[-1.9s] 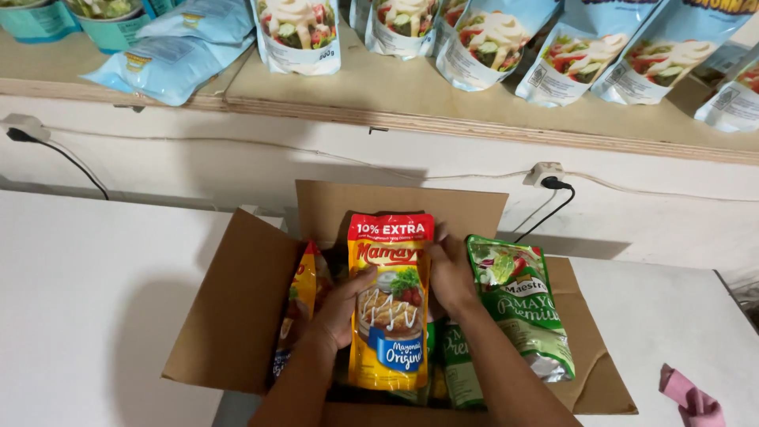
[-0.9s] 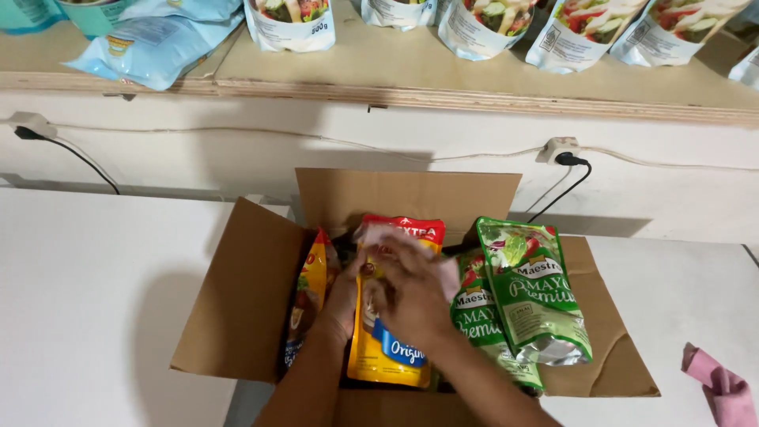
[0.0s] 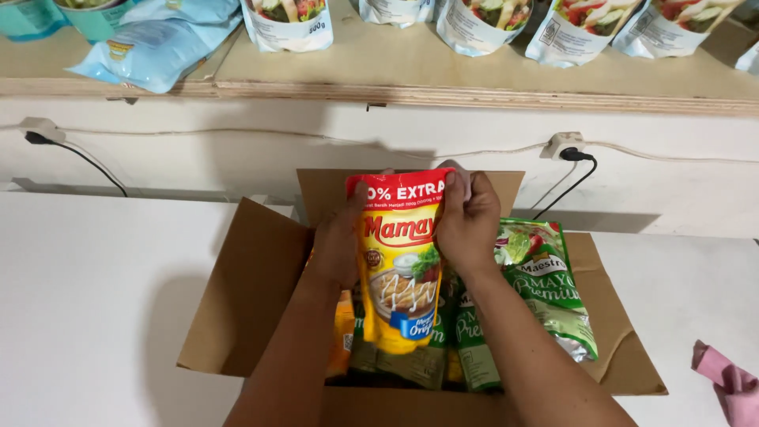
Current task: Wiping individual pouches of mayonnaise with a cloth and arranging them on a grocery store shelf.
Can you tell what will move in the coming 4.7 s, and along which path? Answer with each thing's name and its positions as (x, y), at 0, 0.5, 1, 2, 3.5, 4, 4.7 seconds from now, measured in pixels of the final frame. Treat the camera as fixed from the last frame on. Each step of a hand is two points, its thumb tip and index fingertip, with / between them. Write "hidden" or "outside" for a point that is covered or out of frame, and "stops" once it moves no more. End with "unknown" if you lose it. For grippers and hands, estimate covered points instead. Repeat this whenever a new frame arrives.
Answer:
yellow Mamayo mayonnaise pouch: (400, 261) (390, 205) (388, 220) (387, 218) (388, 252) (374, 269) (376, 250)
pink wiping cloth: (458, 181) (436, 165) (396, 152) (403, 159) hidden (410, 210) (398, 281)
left hand: (365, 189)/(396, 184) (334, 190)/(367, 181) (354, 199)/(380, 196) (360, 206)/(372, 238) (374, 239)/(398, 235) (349, 228)/(380, 220) (336, 235)/(370, 242)
right hand: (448, 175)/(449, 196) (429, 179)/(445, 176) (395, 165)/(389, 155) (395, 165)/(396, 167) (417, 226)/(412, 229) (363, 233)/(349, 207) (374, 333)/(356, 305)

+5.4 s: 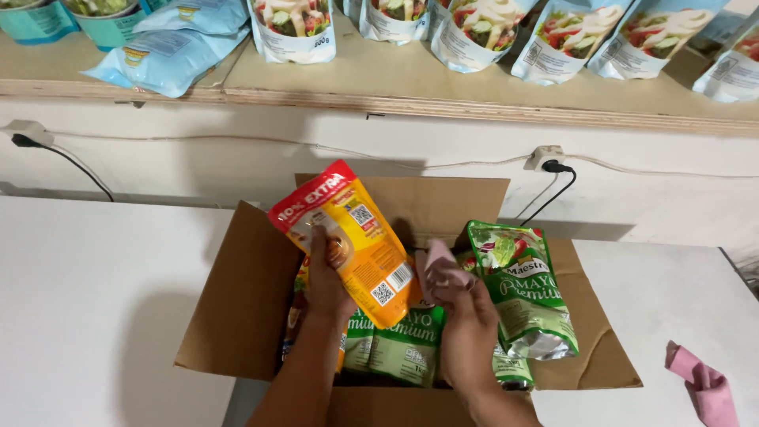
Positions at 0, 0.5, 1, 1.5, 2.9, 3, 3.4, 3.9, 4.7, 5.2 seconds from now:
yellow Mamayo mayonnaise pouch: (353, 247) (352, 233) (420, 233) (414, 272) hidden hidden hidden outside outside outside
pink wiping cloth: (441, 273) (402, 333) (442, 256) hidden hidden hidden outside outside outside outside
left hand: (316, 230)/(354, 219) (319, 228)/(329, 223) (363, 245)/(382, 224) (409, 274)/(404, 247) unknown
right hand: (442, 286)/(429, 287) (405, 287)/(400, 323) (394, 258)/(421, 247) (443, 247)/(427, 251) unknown

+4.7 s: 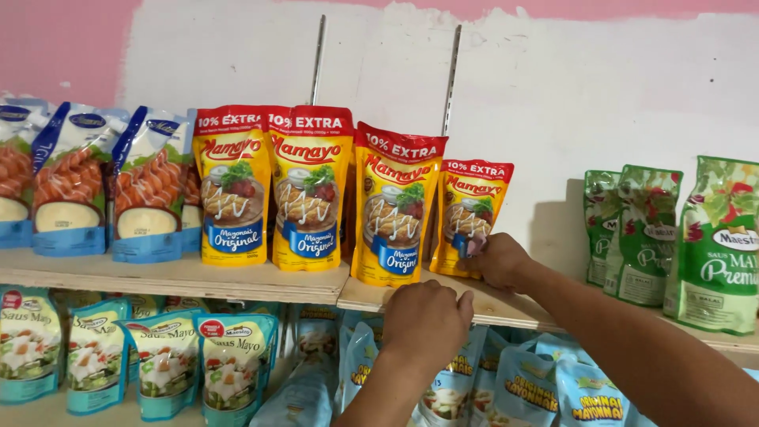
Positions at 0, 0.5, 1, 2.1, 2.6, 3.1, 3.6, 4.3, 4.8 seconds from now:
yellow Mamayo mayonnaise pouch: (471, 218) (475, 214) (467, 217) (476, 206) (461, 202) (461, 204) (455, 205) (449, 217) (449, 217)
pink wiping cloth: (476, 248) (510, 247) (496, 223) (524, 283) (504, 277) (505, 278) (507, 281) (490, 259) (483, 290)
left hand: (470, 297)/(445, 315) (471, 296)/(448, 315) (469, 294)/(449, 298) (478, 277)/(474, 277) (474, 276)/(458, 274) (470, 273)/(461, 274) (466, 278)/(461, 276) (473, 284)/(467, 285) (468, 241)/(480, 251)
right hand: (460, 268)/(479, 273) (474, 227)/(488, 239) (496, 182)/(502, 187) (488, 264)/(487, 263) (471, 257)/(468, 255) (474, 265)/(474, 262) (484, 245)/(476, 233) (482, 284)/(476, 289) (477, 303)/(463, 318)

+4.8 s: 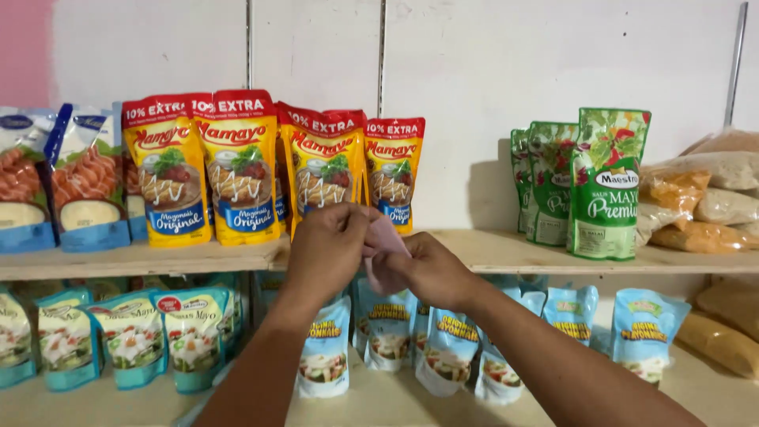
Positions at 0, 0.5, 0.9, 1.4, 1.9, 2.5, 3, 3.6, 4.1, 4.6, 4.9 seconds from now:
pink wiping cloth: (385, 251) outside outside outside outside outside outside outside outside hidden hidden
left hand: (363, 210)/(379, 218) outside outside outside outside outside outside outside outside outside outside
right hand: (384, 263)/(376, 278) outside outside outside outside outside outside outside outside outside outside

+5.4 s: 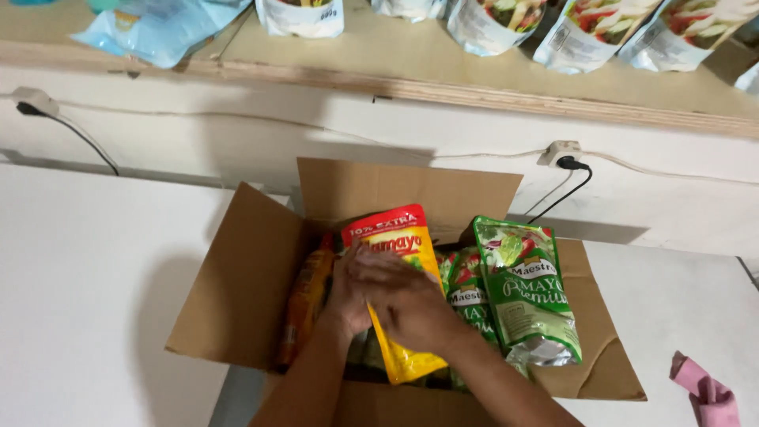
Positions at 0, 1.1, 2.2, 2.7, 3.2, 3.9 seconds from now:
yellow Mamayo mayonnaise pouch: (397, 291) (373, 284) (422, 295) (476, 228) outside hidden
pink wiping cloth: hidden (410, 311) (473, 263) (548, 210) hidden hidden
left hand: (354, 243)/(391, 246) (333, 237)/(375, 233) (377, 219)/(422, 228) (416, 115)/(497, 138) unknown
right hand: (387, 284)/(369, 264) (411, 348)/(395, 311) (460, 259)/(447, 263) (530, 186)/(500, 189) unknown

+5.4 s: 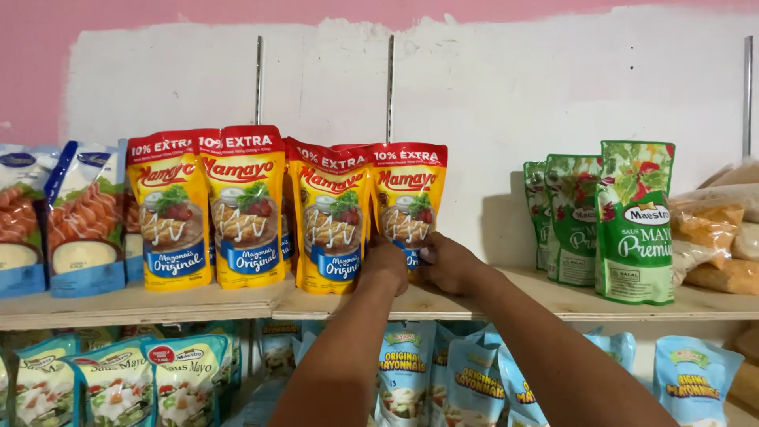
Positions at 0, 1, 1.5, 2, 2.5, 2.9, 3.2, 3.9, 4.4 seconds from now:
pink wiping cloth: hidden (430, 258) outside outside outside outside outside outside outside
left hand: (397, 276)/(376, 245) (414, 274)/(368, 232) outside outside outside outside outside outside outside
right hand: (416, 273)/(421, 247) (416, 282)/(432, 266) outside/(440, 417) outside outside outside outside outside outside

